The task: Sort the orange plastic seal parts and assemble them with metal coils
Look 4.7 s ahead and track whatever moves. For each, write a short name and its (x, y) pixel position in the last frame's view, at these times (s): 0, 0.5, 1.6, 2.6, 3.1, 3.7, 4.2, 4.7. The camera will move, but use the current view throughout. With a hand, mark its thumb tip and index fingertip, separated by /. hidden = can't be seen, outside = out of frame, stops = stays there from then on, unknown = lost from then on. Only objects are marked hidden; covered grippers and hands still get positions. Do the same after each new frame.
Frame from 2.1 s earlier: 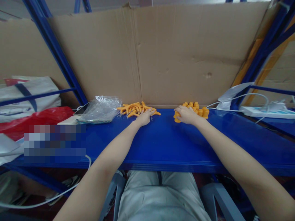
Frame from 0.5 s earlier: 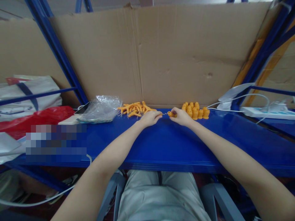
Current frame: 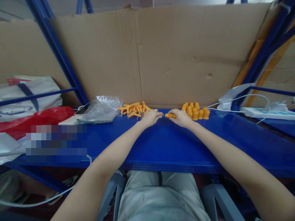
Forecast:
right hand: (169, 117)/(167, 114) (168, 116)/(166, 112) (170, 113)/(169, 107) (172, 107)/(173, 110) (172, 103)/(174, 115) (173, 102)/(174, 113) (171, 107)/(172, 113) (171, 111)/(170, 108)

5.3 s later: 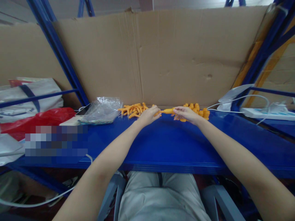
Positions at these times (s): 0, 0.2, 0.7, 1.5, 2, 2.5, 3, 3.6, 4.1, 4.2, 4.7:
orange T-handle with metal coil: (158, 112) (158, 112) (160, 114) (159, 114) (161, 113) (161, 113) (161, 107) (173, 94) (182, 97) stops
orange bell-shaped plastic sleeve: (170, 111) (170, 111) (168, 114) (170, 114) (170, 115) (170, 116) (168, 110) (166, 105) (171, 105) stops
left hand: (160, 114)/(160, 114) (160, 114)/(160, 114) (160, 115)/(161, 115) (161, 115)/(161, 115) (164, 117)/(164, 116) (163, 116)/(165, 116) (161, 110)/(164, 103) (156, 111)/(160, 109) (157, 112)/(160, 111) stops
right hand: (171, 110)/(170, 111) (172, 107)/(170, 108) (167, 117)/(163, 111) (168, 116)/(164, 112) (167, 117)/(166, 114) (166, 117)/(166, 115) (167, 111)/(167, 112) (172, 101)/(174, 101) (177, 99)/(178, 101) stops

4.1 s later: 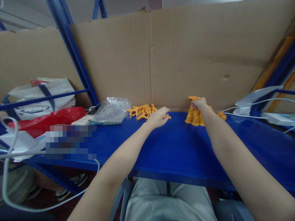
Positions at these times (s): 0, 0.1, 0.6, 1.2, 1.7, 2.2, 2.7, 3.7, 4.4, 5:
orange T-handle with metal coil: (194, 98) (195, 98) (192, 99) (173, 113) stops
orange T-handle with metal coil: hidden hidden hidden hidden hidden hidden (160, 118) (168, 122) (167, 122) (167, 118)
orange bell-shaped plastic sleeve: hidden hidden hidden hidden (198, 108) (201, 105) (189, 108) (178, 123) (185, 122) (182, 119)
left hand: (167, 114)/(170, 113) (167, 114)/(170, 113) (167, 115)/(170, 114) (167, 116)/(170, 115) (160, 121)/(162, 114) (160, 120)/(161, 118) (162, 118)/(161, 120) (166, 123)/(170, 122) (167, 122)/(166, 122) (167, 118)/(168, 118)
right hand: (188, 101)/(188, 103) (189, 103)/(189, 104) (190, 101)/(188, 104) (197, 104)/(196, 104) (197, 109)/(195, 109) (203, 101)/(203, 100) (192, 104)/(191, 105) (176, 126)/(179, 126) (189, 123)/(185, 121) (183, 121)/(180, 118)

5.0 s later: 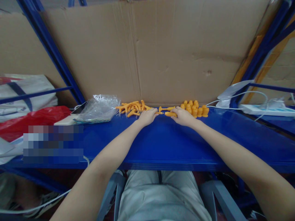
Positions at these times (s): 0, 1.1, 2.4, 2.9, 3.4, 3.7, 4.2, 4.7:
right hand: (171, 116)/(169, 113) (169, 109)/(169, 110) (167, 112)/(171, 111) (168, 113)/(171, 110) (170, 113)/(171, 107) (171, 113)/(170, 106) (169, 113)/(169, 109) (166, 117)/(165, 111)

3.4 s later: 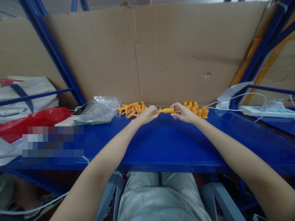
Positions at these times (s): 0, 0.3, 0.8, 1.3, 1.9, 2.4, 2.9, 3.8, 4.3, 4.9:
orange bell-shaped plastic sleeve: (168, 110) (169, 110) (168, 111) (169, 115) (172, 113) (168, 112) (167, 109) (168, 112) (166, 112) (161, 116)
right hand: (170, 115)/(171, 108) (171, 114)/(170, 107) (169, 115)/(169, 110) (166, 118)/(165, 112) (166, 115)/(164, 114) (165, 115)/(163, 112) (163, 112)/(164, 109) (164, 117)/(167, 117) (165, 117)/(169, 118) (168, 112)/(167, 111)

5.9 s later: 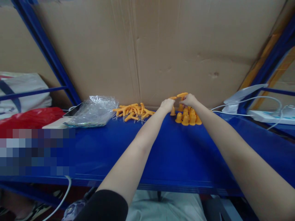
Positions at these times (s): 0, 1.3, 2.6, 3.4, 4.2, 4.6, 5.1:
orange T-handle with metal coil: (183, 95) (186, 98) (189, 97) (184, 97) stops
orange T-handle with metal coil: (173, 98) (178, 98) (180, 98) (171, 99) (171, 98) (169, 99) (164, 107)
left hand: (171, 104)/(174, 104) (178, 112)/(181, 103) (152, 113)/(156, 112) (175, 115)/(179, 110) (176, 114)/(179, 110) (174, 114)/(178, 107) (175, 113)/(177, 110)
right hand: (180, 103)/(181, 105) (182, 104)/(183, 105) (187, 104)/(185, 103) (183, 104)/(179, 102) (189, 104)/(184, 104) (189, 107)/(186, 106) (191, 105)/(190, 104)

